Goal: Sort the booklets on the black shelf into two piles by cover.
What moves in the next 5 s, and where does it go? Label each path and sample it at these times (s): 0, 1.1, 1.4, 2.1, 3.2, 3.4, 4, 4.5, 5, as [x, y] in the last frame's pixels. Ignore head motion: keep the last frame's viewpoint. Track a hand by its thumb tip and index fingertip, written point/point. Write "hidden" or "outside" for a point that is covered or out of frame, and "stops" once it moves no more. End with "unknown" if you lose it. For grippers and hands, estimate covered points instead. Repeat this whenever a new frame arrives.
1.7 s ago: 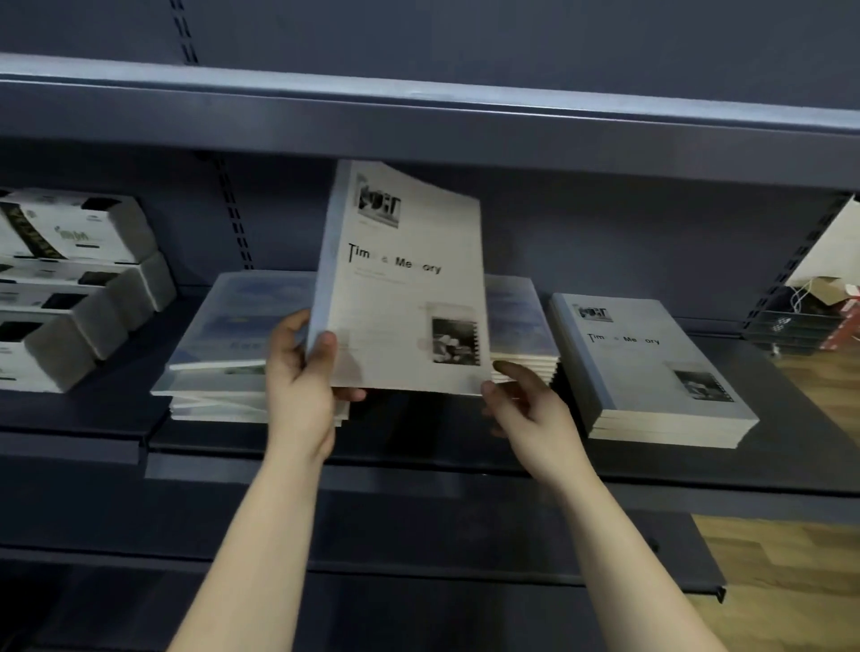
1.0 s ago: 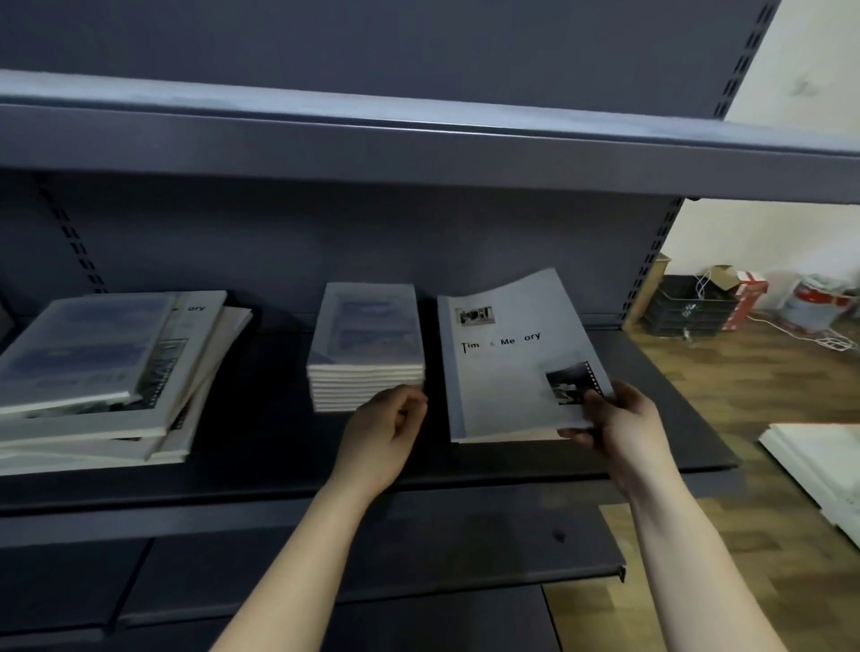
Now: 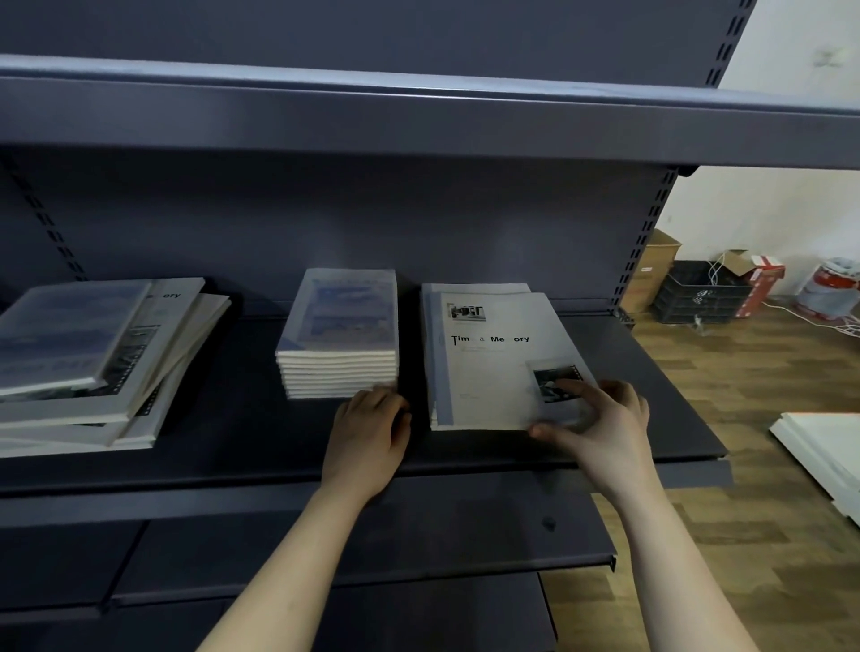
white Time & Memory booklet with two small photos and blue spine: [508, 358] [494, 332] stops
small blue fine Day booklet: [60, 333] [60, 333] [60, 333] [60, 333] [40, 310] [99, 280] [329, 308] [351, 309] [333, 315]
left hand: [406, 413]/[408, 407] [405, 413]/[406, 402] [409, 413]/[408, 399] [361, 415]/[368, 406] outside [28, 320]/[21, 312] [281, 340]/[274, 331] [261, 398]/[266, 395] [261, 400]/[264, 394]
right hand: [531, 430]/[554, 381] [518, 402]/[543, 362] [519, 401]/[544, 362] [495, 394]/[493, 385] [338, 438]/[327, 436] [331, 424]/[320, 420] [378, 360]/[380, 341] [403, 328]/[393, 327] [357, 366]/[378, 333]

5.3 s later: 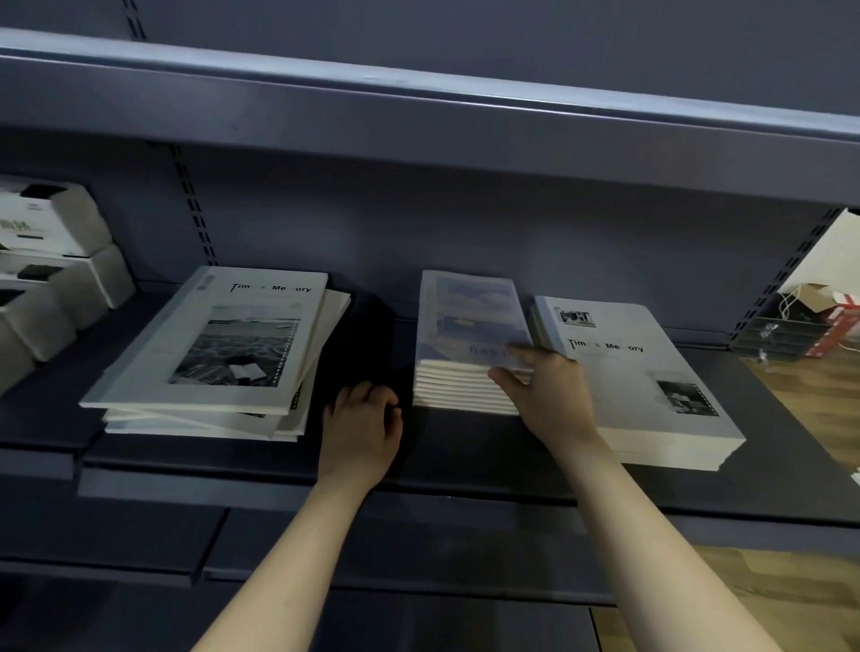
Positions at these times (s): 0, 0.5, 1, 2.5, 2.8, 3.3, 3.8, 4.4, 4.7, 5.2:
white Time & Memory booklet with sea photo: [226, 337] [226, 337] [226, 337] [269, 304] [392, 293] [603, 355] [639, 383] [630, 364] stops
left hand: [393, 407]/[395, 401] [394, 406]/[394, 397] [395, 409]/[396, 398] [207, 335]/[189, 314] [320, 330]/[304, 307] [522, 386]/[529, 385] [537, 437]/[540, 424] stops
right hand: [493, 369]/[509, 342] [491, 364]/[502, 342] [488, 367]/[501, 345] [444, 437]/[428, 428] [480, 386]/[474, 378] [690, 427]/[691, 420] [718, 444]/[745, 418] [678, 437]/[686, 408] [671, 434]/[683, 405] [671, 434]/[682, 405]

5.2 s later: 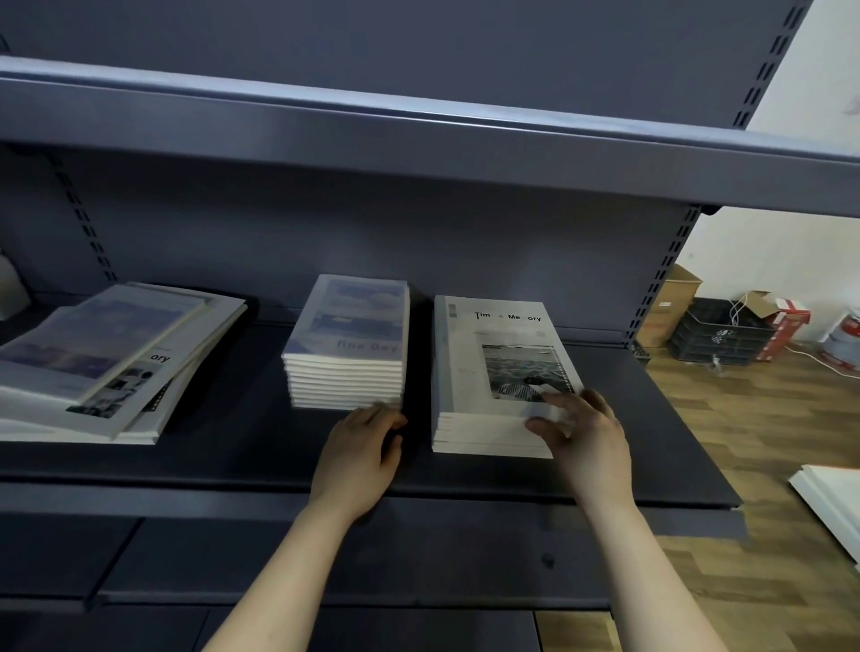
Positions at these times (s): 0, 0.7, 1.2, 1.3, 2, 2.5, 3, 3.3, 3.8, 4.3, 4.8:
small pink and purple lantern booklet: [97, 339] [97, 339] [97, 339] [102, 335] [106, 328] [247, 289] [351, 321] [353, 337] [346, 335] [349, 315] [350, 311]
left hand: [398, 434]/[407, 418] [292, 396]/[302, 380] [83, 370]/[73, 369] [71, 365]/[43, 363] [2, 327]/outside [163, 326]/[161, 322] [248, 364]/[259, 358] [274, 397]/[278, 387] [277, 408]/[281, 398] [277, 407]/[281, 395] [279, 406]/[281, 386]
right hand: [531, 423]/[543, 394] [396, 433]/[387, 423] [310, 439]/[306, 432] [299, 439]/[295, 432] [292, 444]/[285, 434] [276, 344]/[285, 341] [386, 356]/[382, 355] [386, 364]/[397, 359] [338, 387]/[362, 351] [343, 360]/[367, 334] [348, 353]/[363, 330]

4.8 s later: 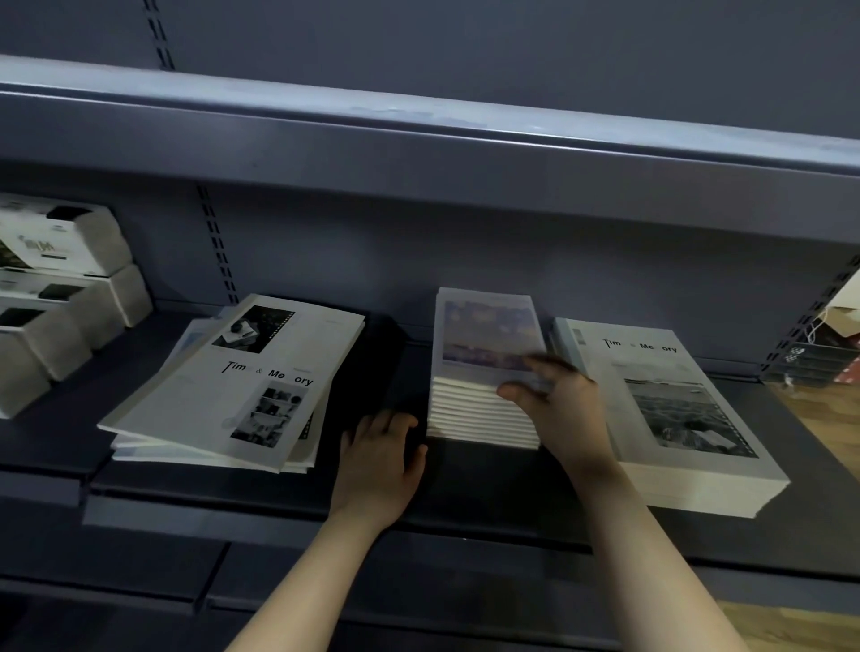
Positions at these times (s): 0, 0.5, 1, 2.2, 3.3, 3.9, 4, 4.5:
beige Time & Memory booklet with photo collage: [249, 378] [249, 378] [259, 377] [449, 336] [687, 420] [684, 424] [680, 420] [664, 401]
left hand: [422, 438]/[418, 415] [403, 431]/[410, 417] [224, 392]/[165, 372] [356, 376]/[354, 368] [571, 458]/[562, 465] [574, 468]/[558, 463] stops
right hand: [501, 388]/[513, 362] [523, 429]/[528, 379] [495, 478]/[487, 449] [566, 423]/[526, 418] [804, 469]/[785, 471] [746, 525]/[760, 472] [745, 520]/[759, 466] [731, 488]/[743, 443]

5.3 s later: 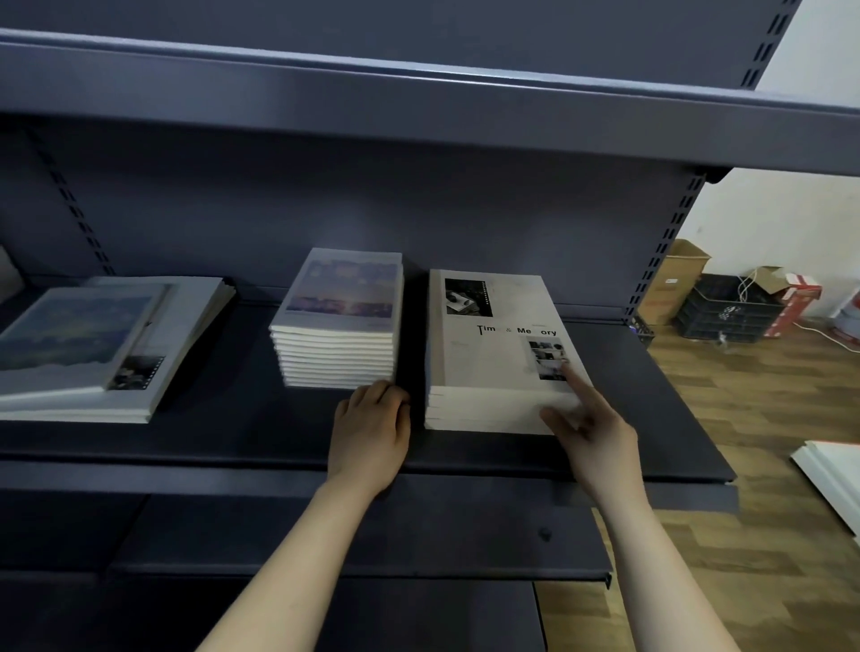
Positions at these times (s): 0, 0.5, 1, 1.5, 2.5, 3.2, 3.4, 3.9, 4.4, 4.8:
small blue booklet with yellow lanterns: [73, 337] [73, 337] [73, 337] [84, 336] [325, 286] [346, 307] [345, 307] [340, 295] [339, 285] [339, 284]
left hand: [403, 404]/[407, 399] [365, 410]/[376, 404] [90, 376]/[86, 363] [55, 369]/outside [224, 301]/[244, 305] [265, 384]/[274, 380] stops
right hand: [543, 410]/[562, 363] [517, 454]/[510, 446] [366, 434]/[361, 423] [319, 431]/[311, 418] [349, 343]/[345, 332] [358, 347]/[368, 329] [346, 362]/[368, 327] [341, 342]/[364, 310] [338, 330]/[360, 302] [337, 332]/[361, 304]

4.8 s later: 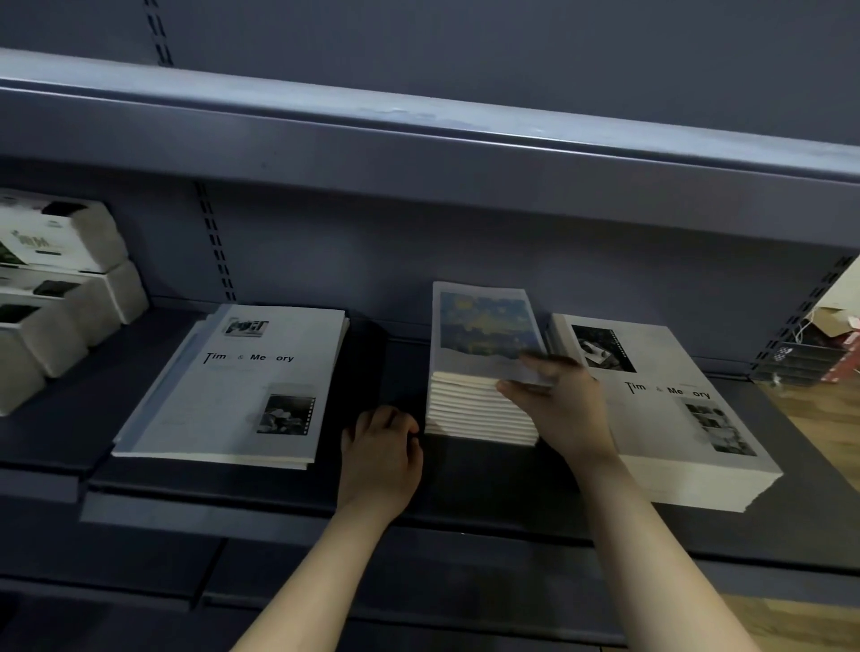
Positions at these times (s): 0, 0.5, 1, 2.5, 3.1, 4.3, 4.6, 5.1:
white Time & Memory booklet with two small photos and blue spine: [243, 380] [243, 380] [187, 396] [716, 401] [730, 431] [682, 393] [681, 393] [669, 390]
left hand: [412, 433]/[418, 423] [282, 404]/[267, 381] [217, 404]/[162, 389] [566, 411]/[575, 416] [561, 473]/[554, 453] [561, 474]/[554, 453] [558, 481]/[557, 465] [332, 446]/[332, 437]
right hand: [501, 386]/[518, 356] [513, 448]/[504, 410] [465, 481]/[461, 462] [775, 456]/[786, 453] [746, 493]/[763, 469] [699, 466]/[722, 434] [702, 461]/[717, 444] [555, 483]/[547, 480]

